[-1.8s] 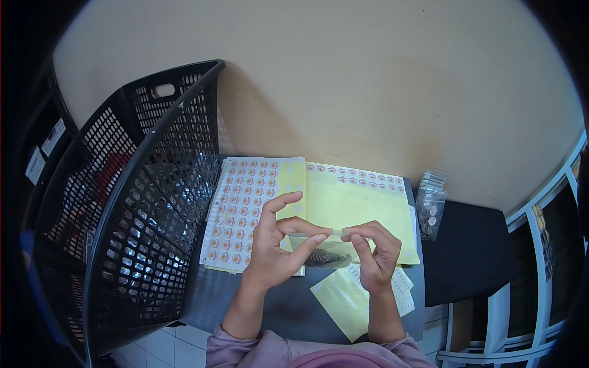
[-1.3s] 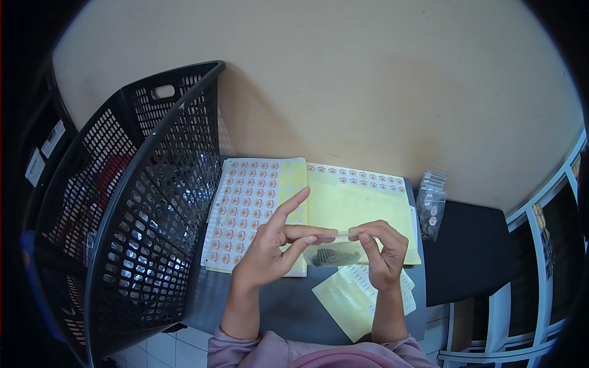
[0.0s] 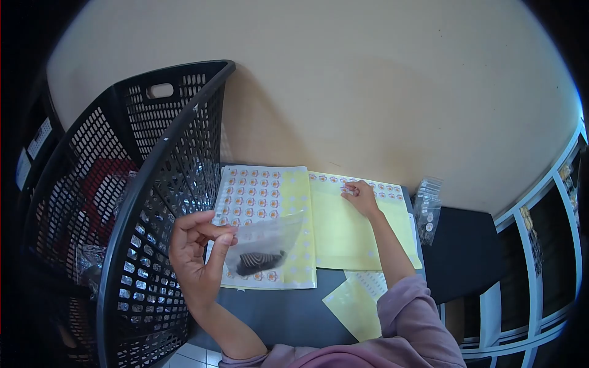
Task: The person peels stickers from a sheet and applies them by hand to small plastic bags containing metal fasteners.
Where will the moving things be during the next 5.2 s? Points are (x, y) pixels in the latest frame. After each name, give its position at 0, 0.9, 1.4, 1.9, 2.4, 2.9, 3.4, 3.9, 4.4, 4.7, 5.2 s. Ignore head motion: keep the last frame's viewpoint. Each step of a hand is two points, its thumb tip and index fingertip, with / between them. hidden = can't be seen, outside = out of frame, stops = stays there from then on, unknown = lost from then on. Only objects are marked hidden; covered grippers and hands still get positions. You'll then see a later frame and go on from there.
clear zip bag of dark pieces: (262, 247) (282, 226) (301, 224) (329, 245) (325, 246) (308, 275) (318, 280) (348, 228) (370, 233) (376, 224) (379, 225)
round white and orange sticker: hidden hidden hidden (353, 184) (352, 183) (350, 181) (355, 180) (393, 236) (407, 228) (401, 239) (385, 238)
left hand: (227, 236)/(209, 215) (254, 215)/(243, 199) (276, 213)/(270, 198) (316, 226)/(319, 212) (313, 225)/(315, 211) (336, 262)/(337, 246) (344, 248)/(347, 230) (320, 206)/(311, 186) (365, 250)/(363, 208) (367, 246)/(369, 212) (370, 255)/(374, 225)
right hand: (344, 195)/(347, 185) (347, 186)/(349, 187) (351, 182)/(353, 184) (353, 181)/(354, 185) (354, 179)/(354, 184) (354, 176)/(355, 181) (360, 175)/(357, 180) (400, 228)/(380, 210) (421, 222)/(397, 197) (401, 245)/(412, 242) (380, 247)/(390, 244)

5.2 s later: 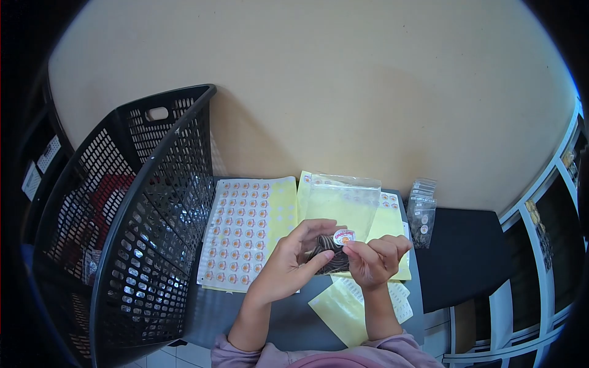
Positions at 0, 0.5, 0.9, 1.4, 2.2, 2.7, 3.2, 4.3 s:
clear zip bag of dark pieces: (339, 225) (333, 222) (333, 221) (331, 221) (324, 235) (354, 277) stops
round white and orange sticker: (344, 238) (335, 233) (328, 228) (331, 225) (317, 241) (350, 275) (354, 279) hidden
right hand: (340, 247)/(349, 244) (332, 245)/(337, 239) (330, 249)/(327, 238) (324, 253)/(324, 227) (395, 307)/(401, 295) (364, 321)/(376, 306) (367, 318)/(374, 309) (353, 271)/(355, 269)

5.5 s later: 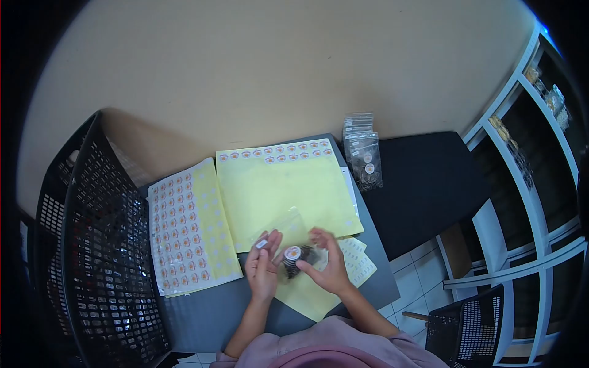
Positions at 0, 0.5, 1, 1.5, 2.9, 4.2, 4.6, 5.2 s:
clear zip bag of dark pieces: (293, 247) (385, 178) (375, 172) (377, 170) hidden hidden hidden (368, 177)
round white and orange sticker: (293, 253) (375, 187) (371, 178) (373, 173) hidden hidden hidden hidden
left hand: (264, 250)/(266, 231) (242, 270)/(237, 249) (212, 337)/(206, 335) (215, 334)/(209, 332) outside outside outside (225, 338)/(207, 310)
right hand: (300, 260)/(318, 232) (378, 209)/(382, 196) (374, 194)/(383, 177) (364, 195)/(390, 164) unknown

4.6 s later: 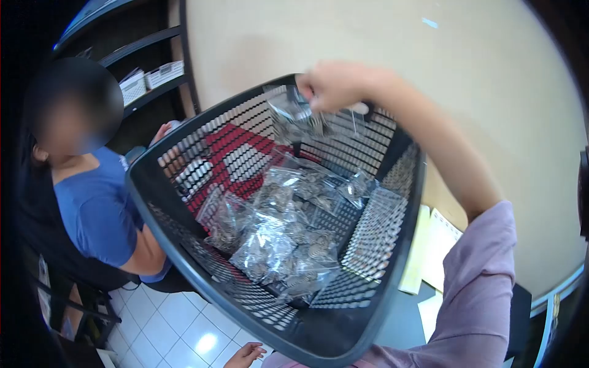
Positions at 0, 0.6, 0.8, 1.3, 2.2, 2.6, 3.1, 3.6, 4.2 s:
clear zip bag of dark pieces: (302, 118) (469, 309) (467, 306) (477, 274) (491, 278) stops
left hand: (258, 352)/(256, 341) (430, 319)/(432, 296) (456, 315)/(462, 297) (465, 297)/(465, 277) (493, 274)/(494, 252) (497, 274)/(499, 256) (492, 272)/(498, 253) stops
right hand: (318, 107)/(317, 99) (479, 298)/(473, 293) (480, 302)/(475, 297) (491, 268)/(488, 265) (497, 270)/(497, 268) stops

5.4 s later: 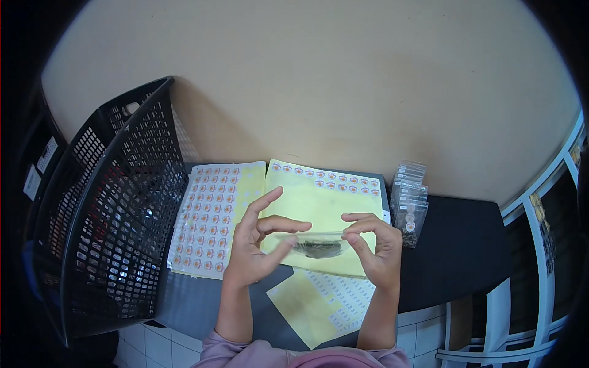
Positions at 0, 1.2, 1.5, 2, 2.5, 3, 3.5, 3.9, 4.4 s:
clear zip bag of dark pieces: (316, 244) (294, 243) (300, 245) (299, 264) (273, 259) (271, 250) (266, 251) (260, 253) (260, 246)
left hand: (298, 235)/(276, 187) (303, 235)/(277, 189) (298, 236)/(277, 191) (293, 255)/(299, 243) (264, 251)/(262, 249) (251, 249)/(248, 246) (248, 243)/(248, 239) (242, 240)/(240, 238) (241, 238)/(239, 236)
right hand: (344, 236)/(347, 232) (313, 234)/(317, 229) (318, 232)/(322, 230) (310, 253)/(315, 249) (327, 191)/(335, 184) (314, 187)/(328, 174) (318, 185)/(324, 177) (321, 180)/(325, 179) (325, 179)/(326, 177)

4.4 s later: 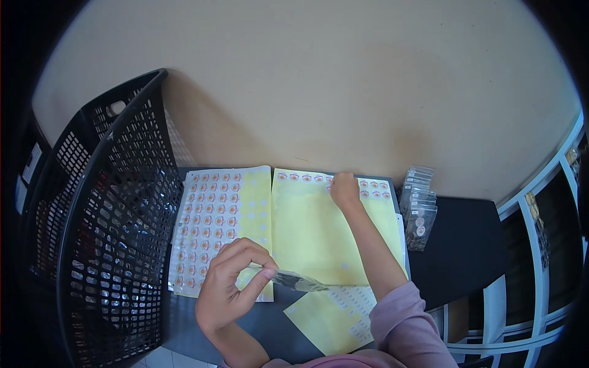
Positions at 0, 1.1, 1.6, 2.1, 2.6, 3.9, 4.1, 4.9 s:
clear zip bag of dark pieces: (296, 281) (304, 280) (304, 278) (311, 288) (347, 268) (359, 245) stops
round white and orange sticker: (330, 189) (330, 190) (329, 193) (359, 161) (437, 195) (370, 265) (369, 264) (364, 255)
left hand: (272, 272)/(268, 270) (279, 271)/(278, 269) (281, 271)/(279, 269) (294, 279)/(290, 277) (319, 278)/(282, 218) (361, 277)/(351, 249) stops
right hand: (336, 185)/(336, 183) (332, 190)/(335, 191) (335, 196)/(335, 197) (346, 195)/(359, 168) (381, 263)/(425, 203) (380, 258)/(382, 262) (378, 258)/(382, 261) (367, 262)/(370, 257)

